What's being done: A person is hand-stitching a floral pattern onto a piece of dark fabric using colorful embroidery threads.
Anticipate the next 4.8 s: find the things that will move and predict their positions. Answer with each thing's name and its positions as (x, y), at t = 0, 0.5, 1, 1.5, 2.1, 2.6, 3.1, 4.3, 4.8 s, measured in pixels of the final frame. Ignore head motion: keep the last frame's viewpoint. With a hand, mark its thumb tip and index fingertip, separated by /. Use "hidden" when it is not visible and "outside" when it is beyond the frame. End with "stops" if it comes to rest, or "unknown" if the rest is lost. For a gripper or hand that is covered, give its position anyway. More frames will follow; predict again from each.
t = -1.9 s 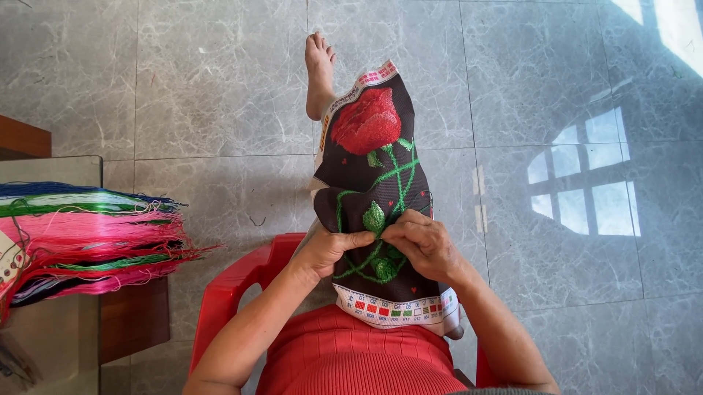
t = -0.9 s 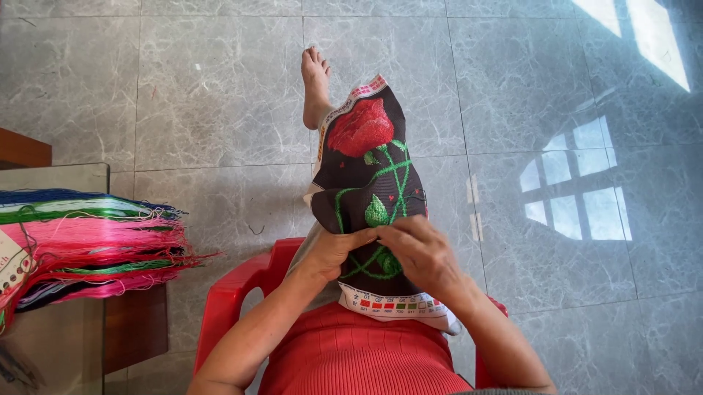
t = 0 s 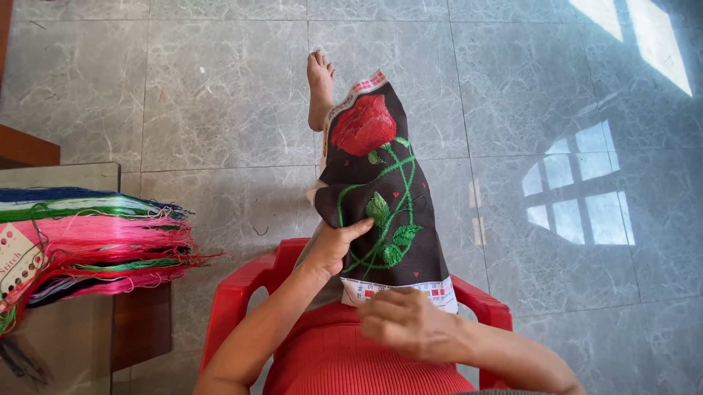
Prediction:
sewing needle with dark thread: (360, 311) hidden hidden hidden hidden hidden (396, 241) (390, 238) (390, 238)
left hand: (374, 222)/(371, 198) (387, 216)/(371, 194) (391, 221)/(378, 202) (396, 216)/(374, 195) (364, 208)/(355, 191) (383, 216)/(377, 207) (378, 238)/(373, 215) stops
right hand: (376, 334)/(368, 337) (408, 389)/(404, 380) (472, 239)/(492, 213) (435, 191)/(448, 182) (386, 249)/(381, 235) (398, 250)/(403, 239) (405, 261)/(395, 243) (396, 243)/(391, 240) (395, 244)/(391, 243)

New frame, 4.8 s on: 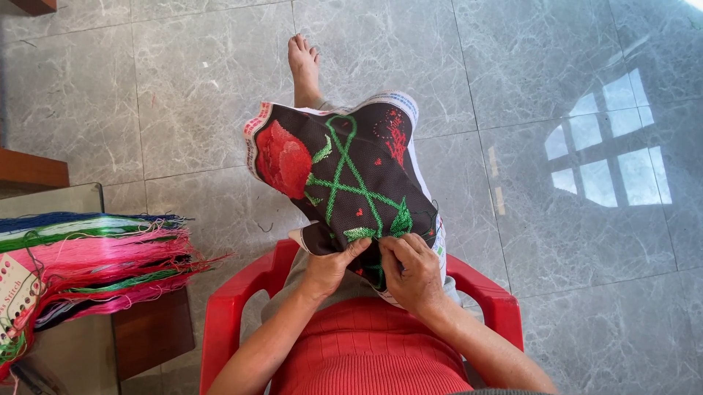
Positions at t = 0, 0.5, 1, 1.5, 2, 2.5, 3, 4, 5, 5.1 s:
dark rose-patterned embroidery fabric: (360, 191) (366, 189) (365, 189) (364, 190) (366, 189) (363, 187) (363, 181) (370, 176) (370, 185) (367, 186)
sewing needle with dark thread: (378, 239) (382, 238) (383, 239) (384, 237) (386, 237) (388, 240) (391, 211) (375, 194) (701, 6) (680, 33)
left hand: (370, 242)/(359, 216) (377, 236)/(370, 223) (383, 231)/(375, 222) (383, 232)/(375, 222) (386, 232)/(380, 223) (385, 240)/(373, 221) (389, 214)/(378, 201) (374, 204)/(367, 190) (370, 212)/(362, 189) (364, 216)/(362, 189)
right hand: (383, 245)/(379, 245) (387, 242)/(384, 241) (391, 243)/(385, 240) (392, 242)/(387, 239) (393, 241)/(390, 239) (394, 243)/(395, 243) (396, 214)/(400, 205) (377, 196)/(378, 195) outside outside

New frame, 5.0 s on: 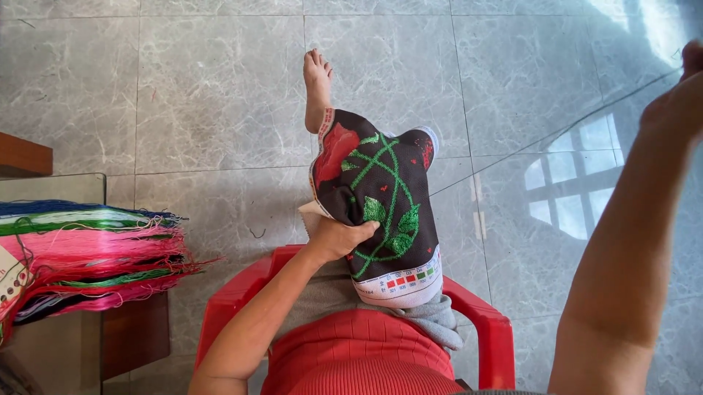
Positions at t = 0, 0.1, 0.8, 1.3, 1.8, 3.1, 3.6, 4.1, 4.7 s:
dark rose-patterned embroidery fabric: (380, 197) (377, 198) (381, 215) (379, 208) (378, 206) (380, 208) stops
sewing needle with dark thread: (683, 68) (666, 89) hidden hidden (385, 247) (381, 246) (379, 252) (379, 260) (384, 258)
left hand: (378, 223)/(372, 200) (373, 227)/(371, 201) (365, 251)/(355, 223) (381, 245)/(369, 218) (377, 247)/(369, 219) (373, 245)/(366, 221) (377, 248)/(371, 218) (380, 260)/(376, 223) (387, 258)/(381, 222)
right hand: outside/(701, 52) outside/(688, 73) (419, 199)/(451, 183) (381, 251)/(396, 225) (394, 250)/(390, 247) (396, 252)/(381, 247) (390, 247)/(379, 246) (387, 257)/(381, 259) (389, 256)/(394, 248)

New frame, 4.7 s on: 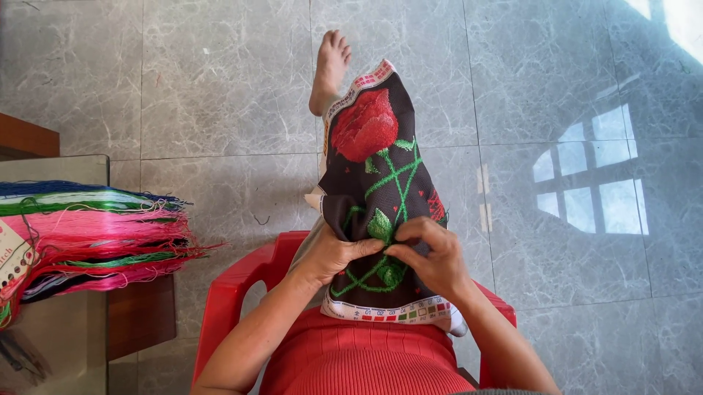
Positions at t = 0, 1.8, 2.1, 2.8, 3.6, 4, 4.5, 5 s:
sewing needle with dark thread: (387, 246) (392, 241) (393, 240) (389, 242) (388, 237) (380, 236) (371, 233) (355, 224)
left hand: (390, 246)/(384, 210) (389, 240)/(382, 206) (389, 240)/(380, 206) (381, 240)/(378, 204) (389, 240)/(383, 210) (389, 240)/(382, 211) (384, 230)/(378, 210) (380, 226)/(371, 214)

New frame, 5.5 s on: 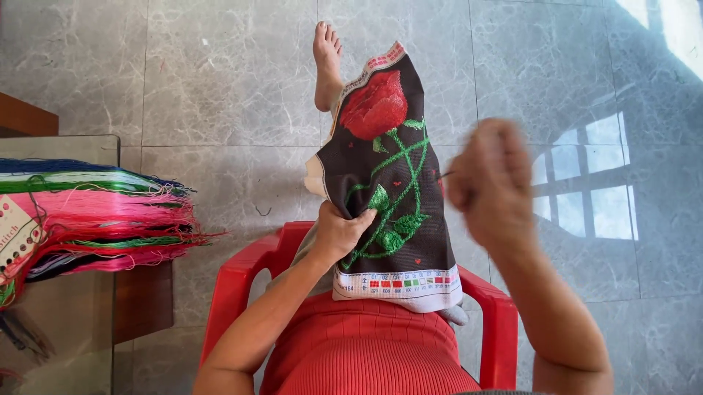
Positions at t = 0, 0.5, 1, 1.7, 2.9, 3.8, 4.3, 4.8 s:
dark rose-patterned embroidery fabric: (386, 180) (388, 182) (389, 181) (389, 184) (392, 180) stops
sewing needle with dark thread: (448, 174) (479, 134) (395, 206) (439, 168) (450, 222) (458, 18) (405, 210) (442, 216)
left hand: (377, 213)/(369, 208) (389, 213)/(377, 202) (390, 211)/(381, 197) (395, 222)/(381, 201) (392, 206)/(381, 195) (403, 216)/(393, 188) (411, 219)/(398, 189) (404, 207)/(390, 196)
right hand: (483, 134)/(473, 147) (550, 82)/(541, 93) (394, 221)/(397, 204) (451, 166)/(435, 166) (452, 224)/(447, 225) (481, 12)/(466, 19) (407, 208)/(408, 207) (444, 217)/(442, 217)

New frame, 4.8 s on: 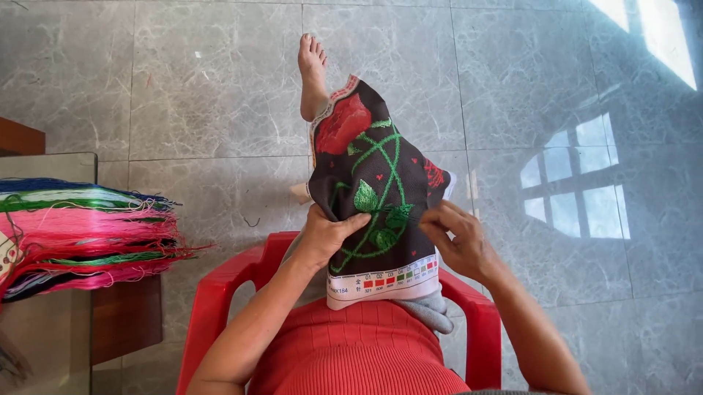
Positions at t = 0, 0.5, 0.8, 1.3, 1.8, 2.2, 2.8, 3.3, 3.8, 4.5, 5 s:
sewing needle with dark thread: (421, 223) (441, 234) (436, 234) (416, 147) (347, 55) outside (383, 210) (371, 191) (377, 196) (373, 195) (371, 198)
left hand: (381, 215)/(367, 203) (355, 223)/(330, 210) (386, 235)/(385, 211) (414, 284)/(419, 281) (395, 297)/(419, 286) (394, 297)/(417, 282) (378, 202)/(366, 204) (373, 194)/(370, 200) (382, 197)/(383, 199) (378, 197)/(377, 203) (377, 197)/(375, 202)
right hand: (423, 224)/(420, 223) (447, 235)/(443, 244) (439, 233)/(440, 243) (429, 143)/(415, 145) (351, 47)/(347, 61) outside/(391, 32) (388, 209)/(385, 205) (412, 251)/(411, 256) (438, 221)/(440, 221) (413, 214)/(415, 209) (390, 204)/(392, 204)

